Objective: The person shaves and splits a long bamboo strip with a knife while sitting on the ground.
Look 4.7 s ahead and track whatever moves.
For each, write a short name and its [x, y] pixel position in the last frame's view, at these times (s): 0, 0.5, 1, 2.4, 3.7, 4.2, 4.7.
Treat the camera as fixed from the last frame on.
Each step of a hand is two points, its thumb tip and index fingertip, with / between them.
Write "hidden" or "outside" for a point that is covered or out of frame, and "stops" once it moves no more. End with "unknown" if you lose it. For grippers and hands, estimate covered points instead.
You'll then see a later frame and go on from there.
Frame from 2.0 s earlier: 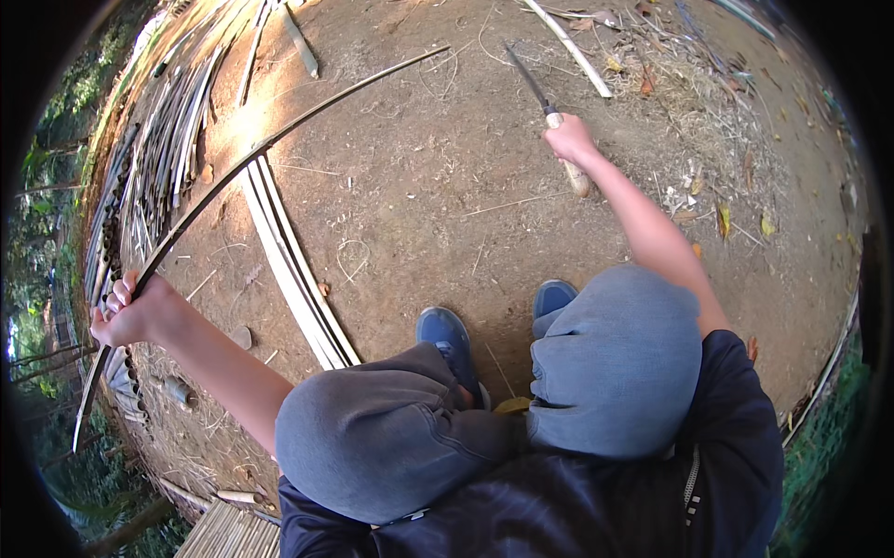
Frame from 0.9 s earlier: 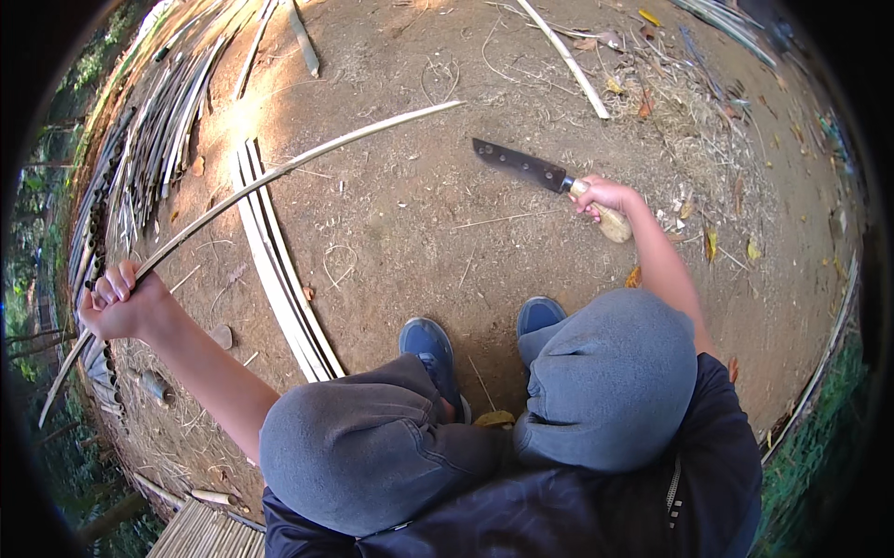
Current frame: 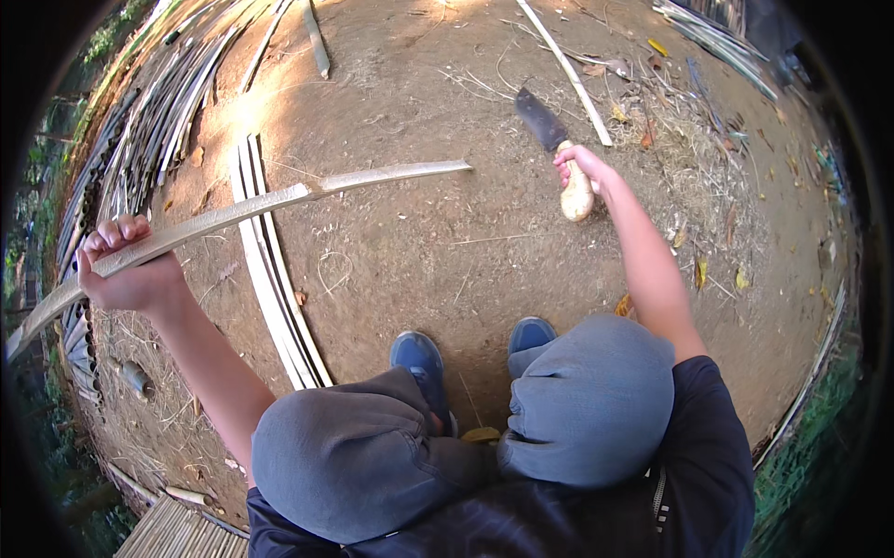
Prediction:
long bamboo strip: [237, 212] [225, 219] [245, 226] [245, 219] [242, 222] [215, 198] [234, 207]
large knife with wooden handle: [556, 141] [411, 199] [419, 202] [454, 187] [450, 179] [470, 177] [420, 204]
left hand: [83, 248]/[105, 253] [81, 255]/[95, 238] [102, 270]/[108, 263] [99, 276]/[103, 272] [98, 301]/[97, 258] [52, 289]/[83, 189] [60, 334]/[94, 256]
right hand: [555, 163]/[559, 160] [446, 238]/[442, 223] [451, 236]/[441, 211] [485, 218]/[478, 211] [489, 215]/[491, 212] [492, 224]/[501, 218] [459, 248]/[455, 235]

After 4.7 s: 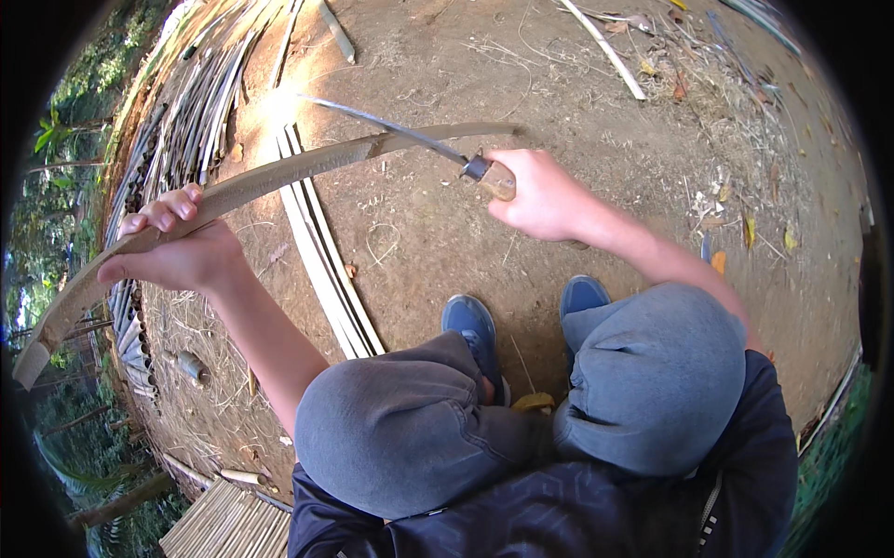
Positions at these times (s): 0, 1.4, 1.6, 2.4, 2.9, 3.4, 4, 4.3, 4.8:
large knife with wooden handle: [458, 159] [458, 154] [434, 171] [456, 159] [490, 154] [481, 168] [509, 153] [547, 158] [503, 153]
right hand: [501, 199]/[496, 187] [495, 200]/[488, 186] [485, 208]/[474, 188] [508, 196]/[493, 178] [524, 188]/[512, 174] [522, 192]/[510, 176] [538, 189]/[530, 174] [563, 186]/[561, 181] [528, 191]/[527, 184]

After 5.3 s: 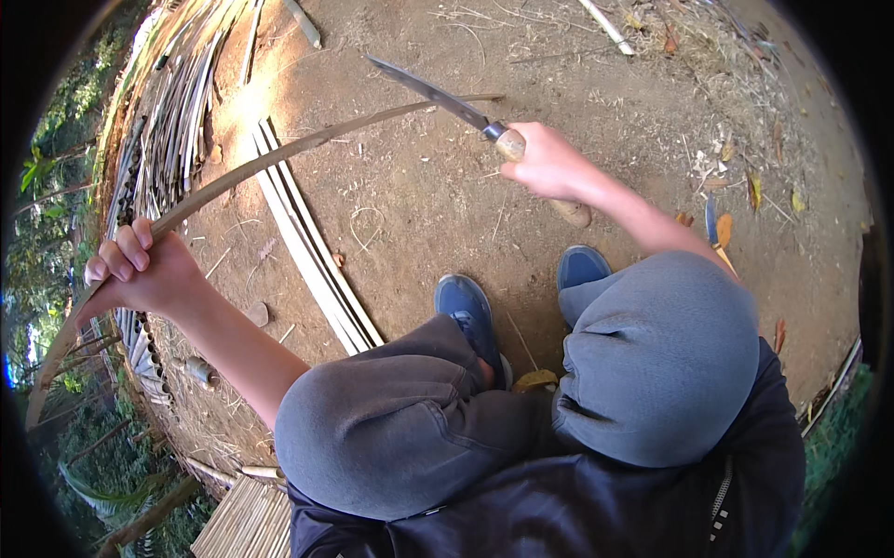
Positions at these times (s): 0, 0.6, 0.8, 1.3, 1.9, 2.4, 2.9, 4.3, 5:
long bamboo strip: [246, 170] [237, 172] [233, 173] [247, 171] [243, 177] [256, 159] [235, 183] [244, 186] [235, 186]
large knife with wooden handle: [483, 126] [453, 132] [420, 139] [466, 131] [491, 118] [534, 126] [401, 152] [460, 141] [510, 130]
left hand: [90, 332]/[107, 278] [85, 345]/[102, 268] [81, 347]/[95, 272] [89, 334]/[108, 264] [92, 336]/[109, 274] [89, 324]/[107, 264] [90, 314]/[112, 258] [102, 319]/[120, 269] [102, 297]/[124, 257]
right hand: [514, 172]/[508, 160] [479, 178]/[466, 149] [468, 182]/[452, 153] [502, 172]/[492, 148] [518, 145]/[513, 140] [557, 158]/[554, 156] [456, 187]/[443, 167] [495, 176]/[488, 160] [525, 162]/[526, 154]

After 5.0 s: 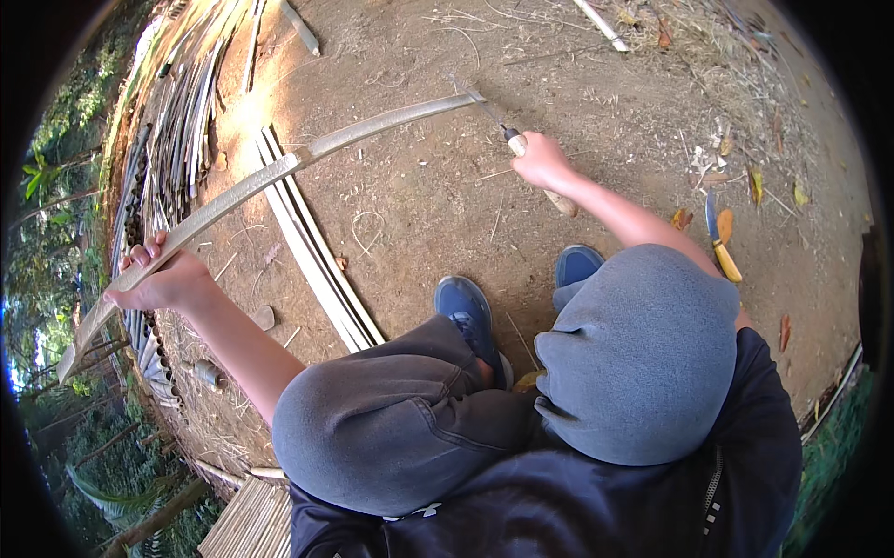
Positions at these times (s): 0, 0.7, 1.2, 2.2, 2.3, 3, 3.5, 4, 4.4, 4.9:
long bamboo strip: [237, 194] [252, 179] [239, 194] [249, 189] [250, 186] [247, 192] [249, 188] [245, 189] [253, 189] [256, 196]
large knife with wooden handle: [507, 131] [485, 126] [438, 140] [489, 127] [503, 114] [480, 101] [454, 128] [498, 103] [479, 123] [443, 153]
left hand: [112, 300]/[133, 263] [103, 295]/[113, 277] [117, 291]/[126, 294] [122, 290]/[129, 289] [124, 285]/[130, 284] [128, 286]/[137, 290] [128, 290]/[136, 289] [123, 288]/[129, 288] [115, 308]/[133, 272] [126, 281]/[143, 292]
right hand: [522, 162]/[523, 154] [501, 166]/[503, 159] [471, 176]/[465, 161] [518, 151]/[517, 140] [525, 142]/[524, 136] [505, 129]/[504, 122] [487, 152]/[483, 148] [519, 124]/[518, 119] [507, 155]/[506, 148] [483, 185]/[474, 165]

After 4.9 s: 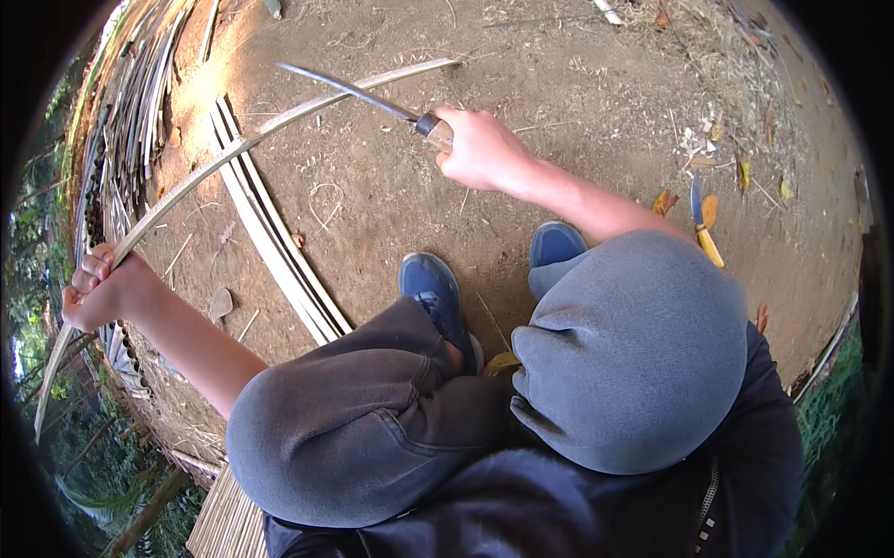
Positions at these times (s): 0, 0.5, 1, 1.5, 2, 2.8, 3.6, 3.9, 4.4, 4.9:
long bamboo strip: [203, 173] [202, 170] [204, 171] [201, 173] [204, 170] [201, 172] [157, 201] [132, 235] stops
large knife with wooden handle: [413, 119] [457, 96] [476, 104] [481, 108] [460, 99] [484, 90] [450, 97] [410, 114] [412, 104] [417, 125]
left hand: [71, 288]/[88, 298] [72, 280]/[89, 291] [73, 281]/[88, 290] [75, 279]/[93, 289] [69, 280]/[90, 290] [70, 275]/[91, 288] [69, 276]/[86, 285] [75, 269]/[80, 272] stops
right hand: [457, 155]/[447, 132] [487, 126]/[480, 111] [509, 133]/[500, 119] [506, 139]/[501, 132] [481, 127]/[479, 122] [502, 113]/[498, 101] [473, 132]/[474, 119] [438, 150]/[430, 124] [443, 143]/[440, 122] [448, 156]/[444, 130]

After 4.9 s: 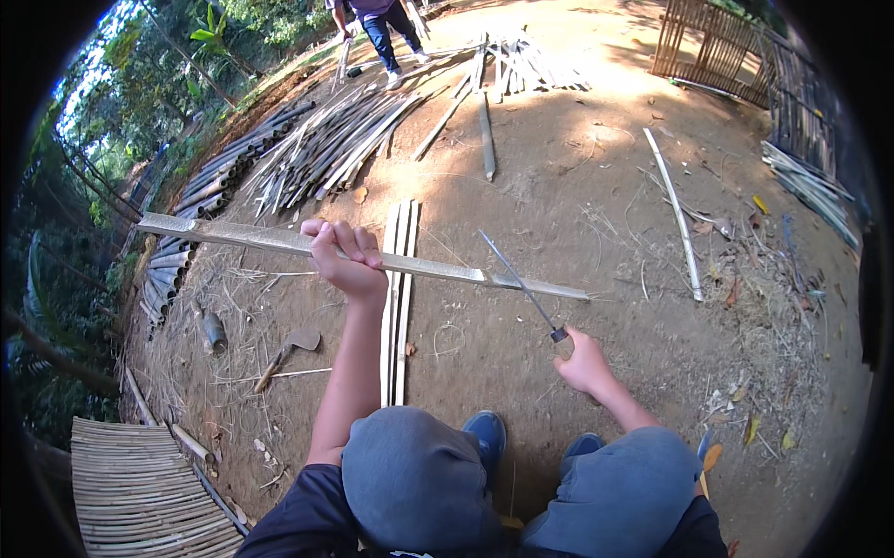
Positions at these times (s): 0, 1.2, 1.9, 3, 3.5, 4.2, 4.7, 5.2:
long bamboo strip: [386, 261] [365, 261] [357, 266] [418, 269] stops
large knife with wooden handle: [552, 328] [591, 320] [564, 333] [565, 319] [579, 332] [597, 333] [599, 330] [604, 338]
left hand: [325, 225]/[328, 232] [335, 231]/[336, 240] [332, 234]/[332, 241] [309, 227]/[319, 252] stops
right hand: [560, 357]/[564, 340] [588, 355]/[592, 349] [567, 362]/[576, 357] [577, 356]/[578, 355] [588, 362]/[589, 359] [603, 362]/[603, 358] [603, 357]/[603, 355] [607, 367]/[608, 361]

